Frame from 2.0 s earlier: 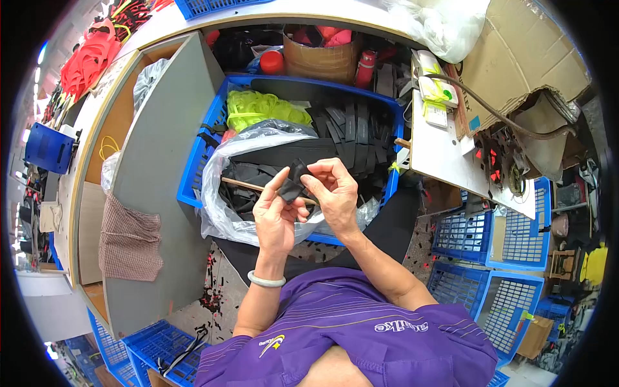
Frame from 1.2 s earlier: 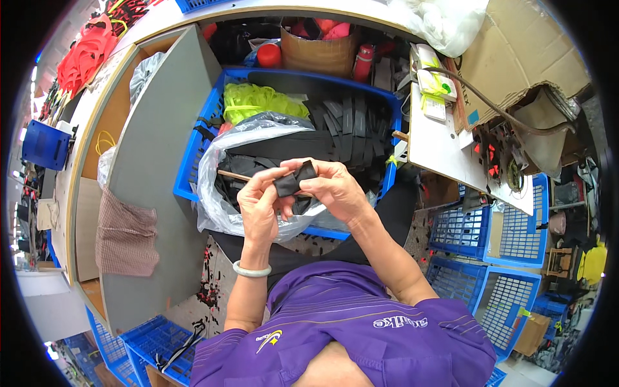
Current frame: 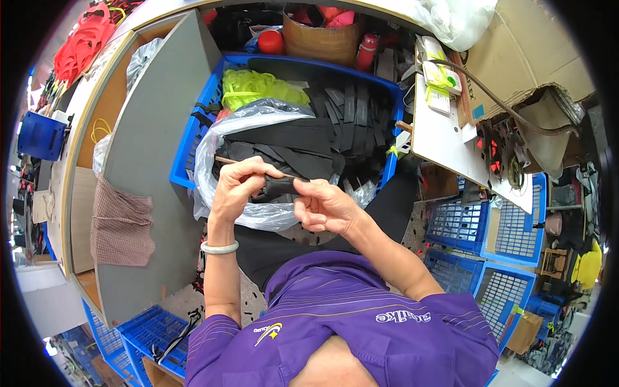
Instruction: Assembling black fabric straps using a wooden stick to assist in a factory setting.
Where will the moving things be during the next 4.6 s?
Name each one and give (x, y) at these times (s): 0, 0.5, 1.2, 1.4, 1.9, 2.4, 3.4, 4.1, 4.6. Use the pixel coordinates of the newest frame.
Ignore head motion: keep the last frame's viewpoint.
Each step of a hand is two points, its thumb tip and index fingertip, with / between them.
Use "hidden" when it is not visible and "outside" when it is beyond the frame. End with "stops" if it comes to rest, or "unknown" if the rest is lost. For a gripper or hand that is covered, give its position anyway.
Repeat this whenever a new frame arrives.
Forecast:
short black fabric sleeve: (281, 186) (284, 179) (271, 171) (271, 165) (275, 176) (275, 173) (260, 205) (217, 180) (206, 178)
wooden stick: (230, 162) (230, 162) (230, 162) (230, 162) (230, 162) (230, 162) (230, 162) (253, 172) (250, 207)
left hand: (264, 181)/(280, 173) (269, 156)/(275, 171) (263, 146)/(279, 167) (254, 141)/(276, 157) (277, 151)/(285, 165) (257, 151)/(270, 164) (250, 175)/(251, 194) (198, 165)/(211, 175) (184, 160)/(199, 173)
right hand: (303, 176)/(290, 194) (297, 180)/(287, 191) (276, 171)/(272, 166) (285, 161)/(276, 158) (297, 197)/(287, 188) (288, 177)/(287, 174) (286, 226)/(271, 212) (308, 193)/(312, 189) (327, 216)/(323, 204)

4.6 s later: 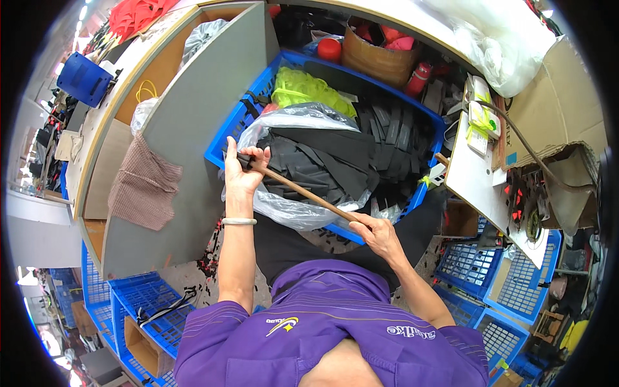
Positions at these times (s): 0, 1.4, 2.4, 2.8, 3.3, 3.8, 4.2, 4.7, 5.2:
short black fabric sleeve: (246, 161) (179, 106) (177, 122) (199, 127) (173, 122) (237, 109) (270, 106) (207, 126) (294, 176)
wooden stick: (302, 192) (245, 158) (232, 156) (232, 157) (241, 163) (266, 144) (284, 138) (320, 170) (313, 142)
left hand: (228, 138)/(240, 155) (185, 94)/(207, 121) (204, 96)/(220, 126) (251, 119)/(249, 151) (213, 120)/(225, 142) (220, 115)/(278, 130) (263, 119)/(276, 136) (202, 129)/(218, 141) (287, 177)/(278, 193)
right hand: (353, 225)/(351, 213) (330, 208)/(326, 197) (324, 184)/(318, 174) (321, 190)/(315, 177) (329, 199)/(323, 190) (334, 183)/(323, 185) (340, 193)/(327, 195) (358, 209)/(357, 208) (313, 158)/(306, 155)

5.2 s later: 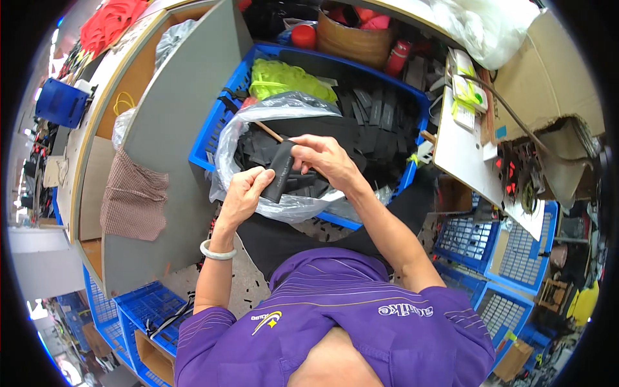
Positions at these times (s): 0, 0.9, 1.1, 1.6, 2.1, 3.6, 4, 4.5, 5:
short black fabric sleeve: (279, 171) (287, 161) (282, 139) (250, 135) (305, 174) (305, 183) (304, 177) (295, 167) (305, 166)
long black strap: hidden hidden (313, 145) (300, 141) (349, 189) (326, 189) (324, 186) (326, 195) (311, 177)
left hand: (271, 173)/(265, 190) (278, 146)/(286, 150) (273, 126)/(279, 130) (253, 125)/(260, 127) (308, 161)/(314, 153) (292, 153)/(306, 158) (290, 147)/(297, 150) (272, 134)/(283, 132) (295, 133)/(300, 134)
right hand: (295, 151)/(288, 149) (317, 151)/(325, 149) (333, 155)/(333, 145) (331, 150)/(335, 146) (381, 216)/(386, 213) (337, 195)/(339, 193) (326, 195)/(326, 188) (316, 187)/(316, 180) (311, 192)/(311, 171)

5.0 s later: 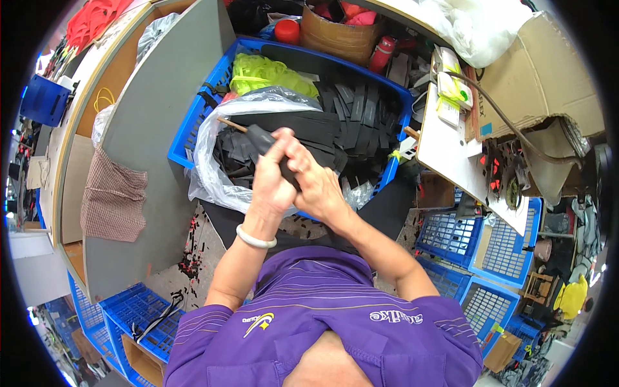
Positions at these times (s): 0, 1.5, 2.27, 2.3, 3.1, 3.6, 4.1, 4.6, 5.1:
short black fabric sleeve: (283, 164) (313, 195) (314, 178) (314, 178) (312, 191) (323, 209) (301, 158) (302, 166) (356, 104)
long black strap: (290, 175) (317, 154) (345, 163) (346, 164) (352, 191) (327, 175) (297, 154) (301, 162) (356, 119)
left hand: (274, 130)/(278, 131) (319, 202)/(349, 224) (317, 180)/(324, 165) (315, 180)/(321, 160) (325, 192)/(319, 181) (342, 192)/(359, 199) (285, 123)/(314, 123) (288, 133)/(313, 130) (329, 178)/(330, 175)
right hand: (290, 191)/(289, 169) (325, 137)/(315, 143) (331, 182)/(333, 152) (326, 187)/(332, 156) (333, 200)/(336, 190) (334, 154)/(348, 173) (324, 195)/(337, 207) (329, 202)/(348, 214) (366, 120)/(364, 125)

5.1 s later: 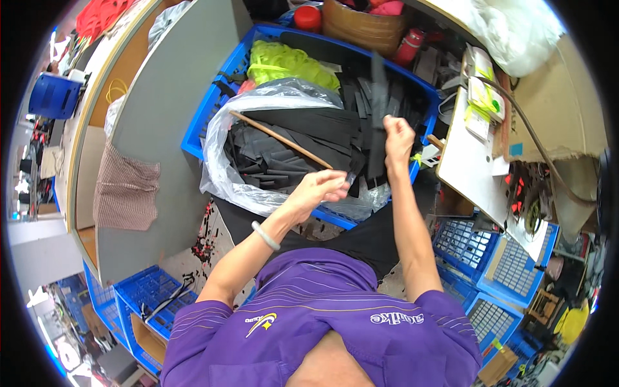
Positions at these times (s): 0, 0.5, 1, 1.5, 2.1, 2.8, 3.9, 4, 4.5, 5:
short black fabric sleeve: hidden hidden hidden (295, 153) (304, 179) (303, 210) (303, 194) (306, 196) (314, 185) (324, 167)
left hand: (342, 182)/(345, 176) (264, 157)/(263, 152) (266, 182)/(263, 177) (261, 187)/(261, 183) (294, 179)/(294, 181) (302, 194)/(298, 196) (303, 176)/(309, 166) (311, 184)/(317, 184) (314, 176)/(314, 168) (323, 167)/(320, 160)
right hand: (389, 118)/(386, 124) (344, 144)/(346, 140) (329, 171)/(331, 169) (306, 156)/(311, 157) (326, 190)/(329, 180) (317, 227)/(316, 217) (325, 187)/(314, 176) (327, 188)/(319, 179) (338, 179)/(335, 173) (333, 168)/(332, 160)

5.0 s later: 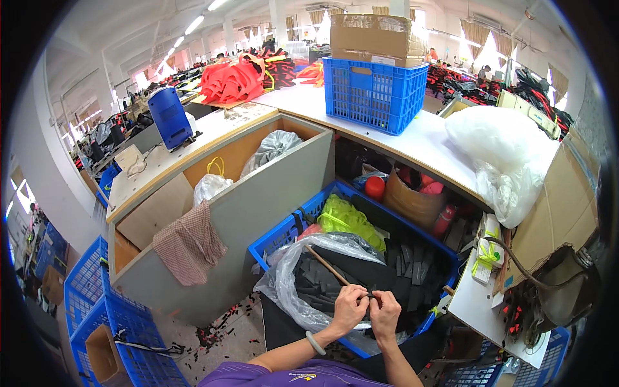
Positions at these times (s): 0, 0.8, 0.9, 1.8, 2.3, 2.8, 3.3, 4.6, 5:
short black fabric sleeve: (368, 298) (364, 289) (369, 284) (371, 278) (371, 267) (380, 277) (370, 279) (372, 280) (371, 284)
left hand: (368, 298)/(367, 294) (362, 284)/(365, 286) (364, 281)/(366, 282) (367, 271)/(371, 274) (372, 273)/(369, 282) (375, 270)/(372, 282) (370, 266)/(365, 277) (369, 279)/(374, 274) (363, 285)/(369, 279)
right hand: (375, 300)/(376, 294) (371, 287)/(369, 290) (374, 286)/(372, 285) (380, 282)/(386, 276) (377, 282)/(379, 274) (390, 285)/(392, 275) (381, 281)/(379, 274) (383, 283)/(382, 277) (379, 284)/(380, 280)

